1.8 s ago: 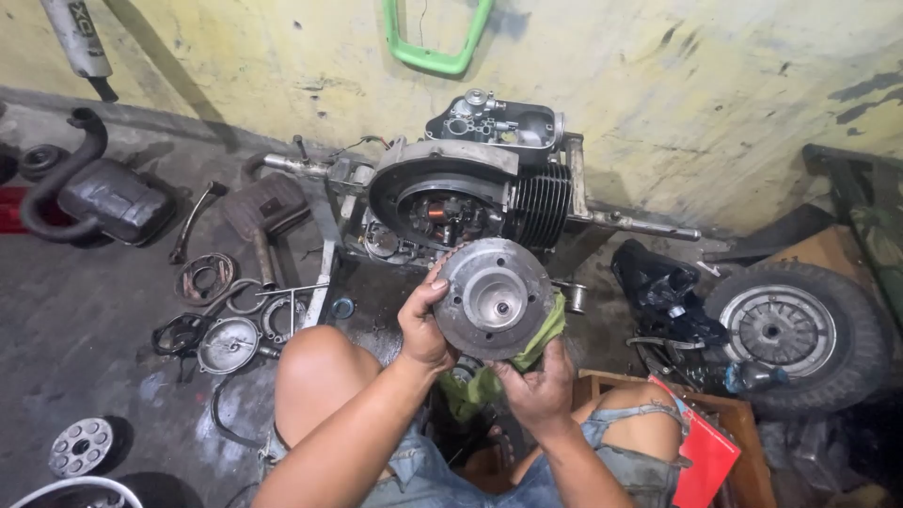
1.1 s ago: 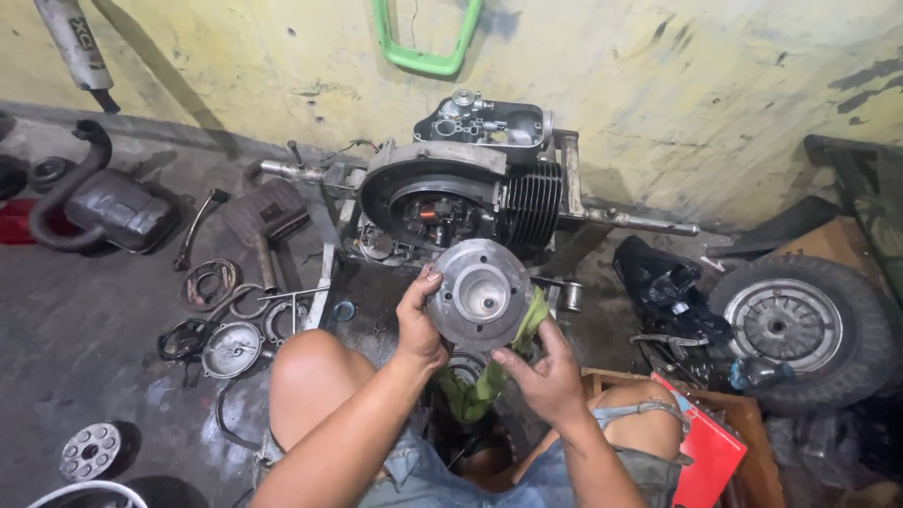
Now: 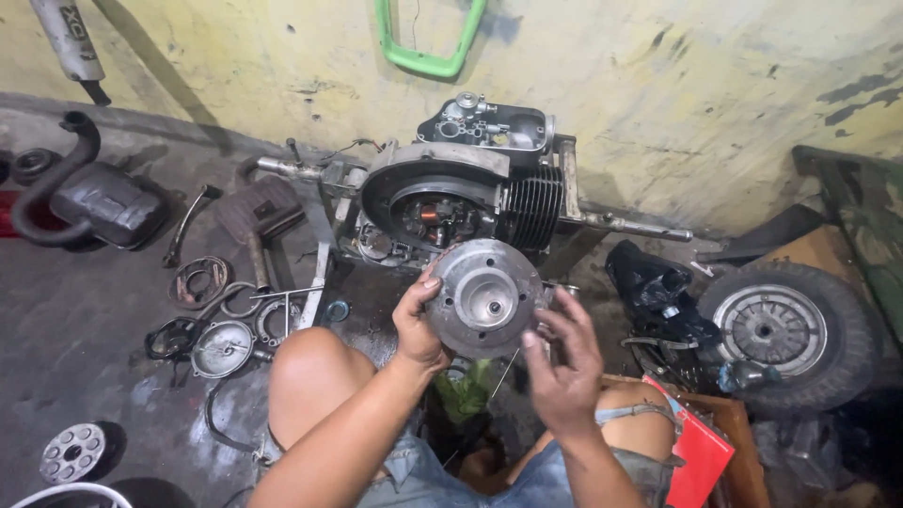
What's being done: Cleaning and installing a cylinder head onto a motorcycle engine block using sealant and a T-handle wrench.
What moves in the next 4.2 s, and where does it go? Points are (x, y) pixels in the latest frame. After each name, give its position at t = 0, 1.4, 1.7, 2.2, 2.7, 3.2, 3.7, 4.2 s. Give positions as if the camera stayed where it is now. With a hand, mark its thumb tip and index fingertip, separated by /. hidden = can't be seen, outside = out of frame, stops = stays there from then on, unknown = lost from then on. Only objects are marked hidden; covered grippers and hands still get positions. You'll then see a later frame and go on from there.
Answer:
round metal cylinder head: (485, 298) (487, 299) (491, 301) (491, 302) (511, 306) (504, 312) (510, 308) (531, 301)
left hand: (433, 280)/(460, 250) (433, 289)/(456, 258) (436, 294)/(457, 253) (436, 292)/(455, 257) (462, 281)/(484, 278) (456, 277)/(477, 275) (468, 268)/(482, 272) (491, 265)/(505, 272)
right hand: (528, 337)/(535, 312) (514, 334)/(520, 329) (517, 334)/(526, 321) (514, 337)/(518, 328) (537, 332)/(546, 319) (539, 334)/(552, 313) (563, 304)/(575, 282) (590, 292)/(562, 276)

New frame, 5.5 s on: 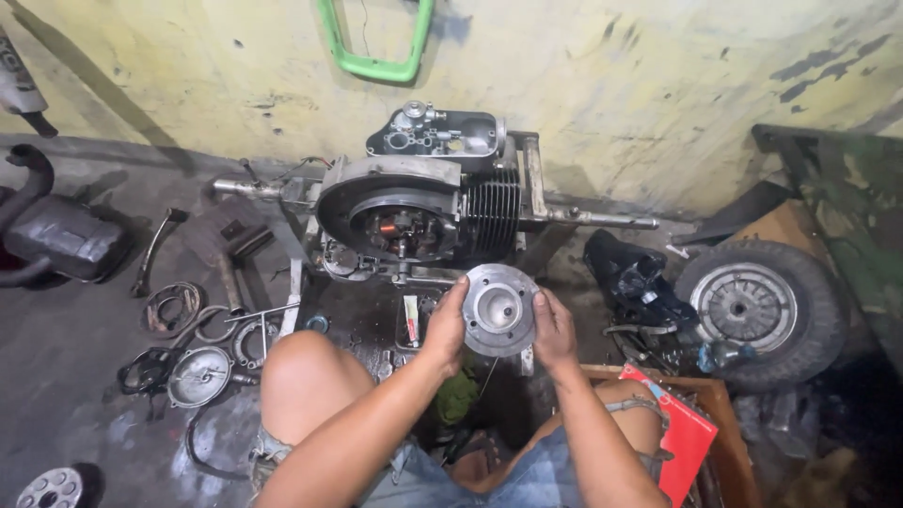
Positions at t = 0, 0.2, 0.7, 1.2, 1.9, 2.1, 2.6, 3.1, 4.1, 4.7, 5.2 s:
left hand: (465, 280)/(476, 288) (464, 277)/(477, 289) (459, 284)/(470, 295) (462, 287)/(469, 298) (444, 280)/(478, 290) (460, 288)/(480, 296) (458, 288)/(478, 295) (466, 296)/(475, 302) (469, 298)/(480, 305) (471, 295)/(483, 304) (474, 300)/(472, 306)

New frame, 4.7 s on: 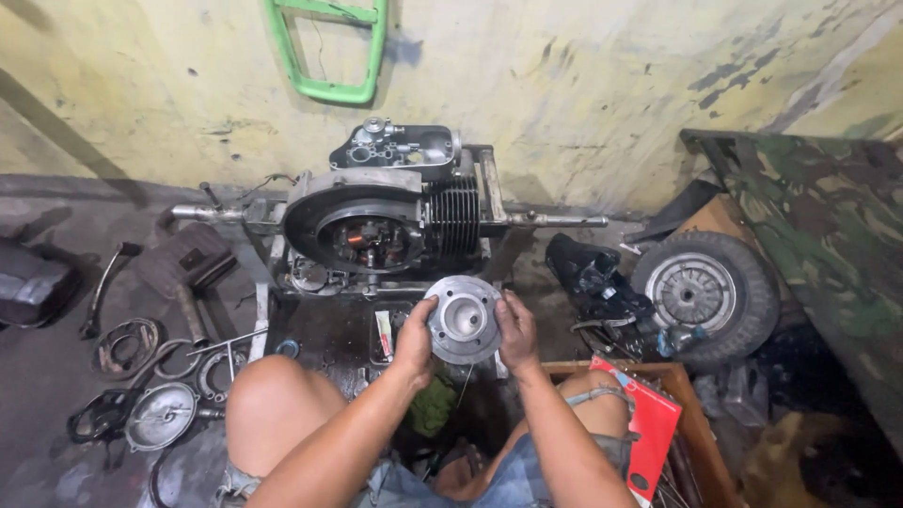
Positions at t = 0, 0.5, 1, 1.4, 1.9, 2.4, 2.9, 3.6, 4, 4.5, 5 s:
round metal cylinder head: (464, 319) (465, 321) (463, 321) (467, 321) (466, 320) (465, 318) (448, 303) (389, 336) (369, 332) (364, 325) (362, 312)
left hand: (443, 296)/(454, 305) (446, 301)/(444, 309) (448, 299)/(429, 308) (444, 308)/(434, 310) (452, 301)/(441, 305) (426, 292)/(443, 298) (404, 281)/(408, 287) (344, 315)/(358, 323) (328, 310)/(343, 327) (322, 299)/(335, 318) (319, 286)/(336, 304)
right hand: (506, 303)/(492, 301) (510, 302)/(493, 302) (512, 304)/(495, 306) (513, 301)/(493, 311) (518, 301)/(497, 305) (512, 298)/(506, 273) (509, 307)/(497, 284) (414, 337)/(421, 327) (393, 327)/(398, 322) (399, 349)/(402, 344) (412, 354)/(411, 348)

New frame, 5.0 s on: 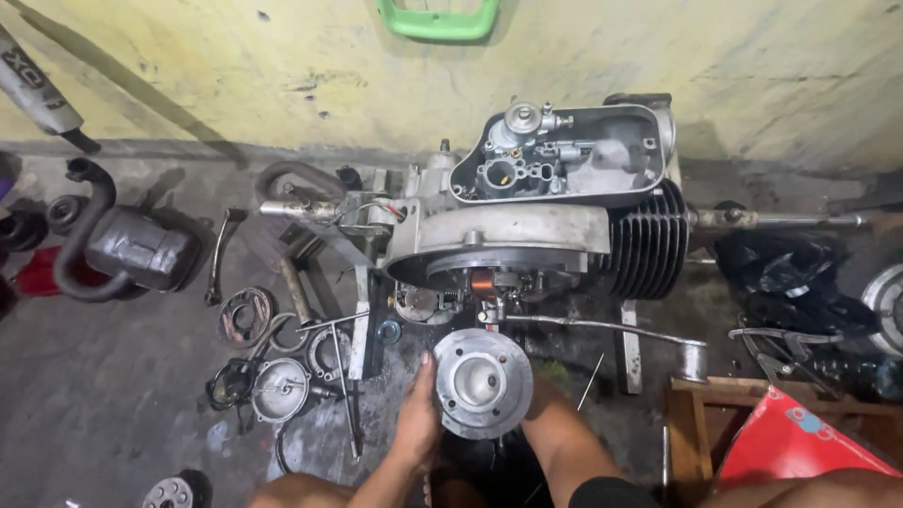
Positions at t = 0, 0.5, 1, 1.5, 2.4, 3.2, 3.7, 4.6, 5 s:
round metal cylinder head: (481, 382) (493, 390) (520, 485) outside outside outside outside outside outside
red and white sealant tube: hidden hidden (582, 457) outside outside outside outside outside outside
left hand: (428, 353)/(446, 356) (444, 360)/(465, 358) (460, 434)/(499, 430) outside outside outside outside/(568, 505) outside outside
right hand: (523, 369)/(522, 360) (519, 356)/(519, 343) (581, 445)/(583, 421) (687, 474)/(668, 471) (663, 498)/(647, 499) outside outside outside (657, 494)/(640, 507)

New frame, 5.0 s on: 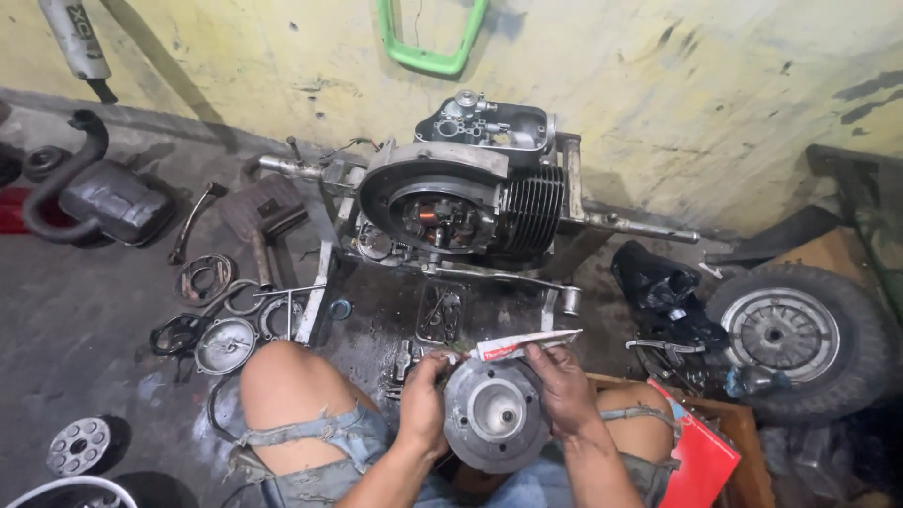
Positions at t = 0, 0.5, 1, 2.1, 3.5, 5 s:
round metal cylinder head: (497, 413) (506, 414) (507, 418) (489, 394) (483, 388) (480, 375)
red and white sealant tube: (525, 343) (544, 338) (559, 330) (535, 345) (557, 340) (569, 376)
left hand: (442, 360)/(460, 357) (465, 374)/(477, 363) (467, 358)/(507, 374) (438, 340)/(483, 350) (431, 339)/(470, 347) (423, 333)/(466, 335)
right hand: (529, 346)/(516, 356) (547, 341)/(525, 336) (564, 331)/(548, 331) (530, 347)/(520, 339) (551, 341)/(542, 337) (560, 379)/(553, 375)

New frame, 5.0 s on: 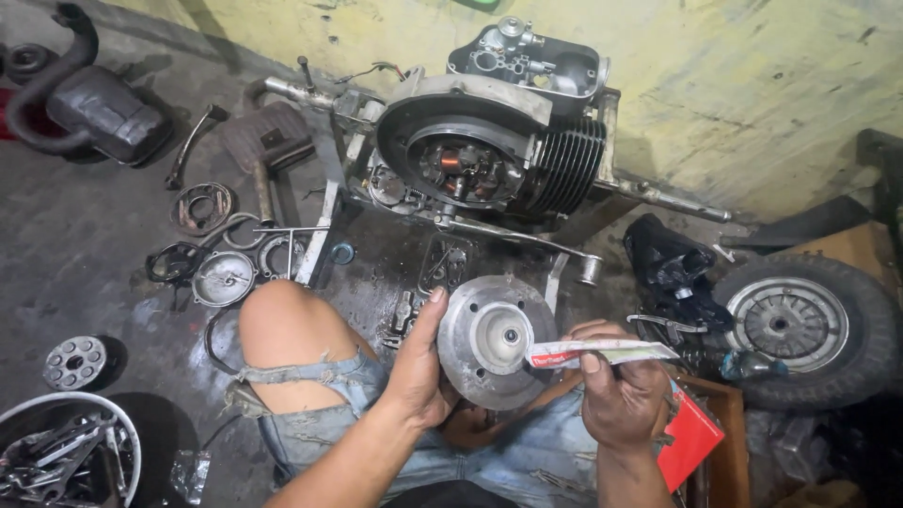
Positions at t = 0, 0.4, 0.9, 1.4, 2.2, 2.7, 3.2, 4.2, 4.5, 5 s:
round metal cylinder head: (498, 341) (495, 340) (504, 345) (508, 359) (509, 368) (513, 366) (507, 352) (497, 353) (505, 364) (514, 372)
red and white sealant tube: (598, 353) (585, 363) (559, 368) (550, 356) (576, 322) (555, 337) (553, 372) (615, 363) (615, 347) (594, 333)
left hand: (441, 292)/(485, 297) (441, 288)/(487, 295) (453, 295)/(492, 307) (465, 309)/(496, 326) (466, 312)/(506, 325) (470, 312)/(500, 329) (454, 301)/(496, 314) (436, 304)/(497, 297) (448, 314)/(493, 318) (463, 319)/(496, 333)
right hand: (588, 355)/(579, 350) (571, 365)/(560, 356) (546, 368)/(541, 362) (535, 360)/(529, 351) (564, 323)/(561, 316) (539, 340)/(532, 341) (536, 374)/(533, 363) (602, 364)/(595, 358) (601, 351)/(594, 343) (582, 335)/(571, 325)

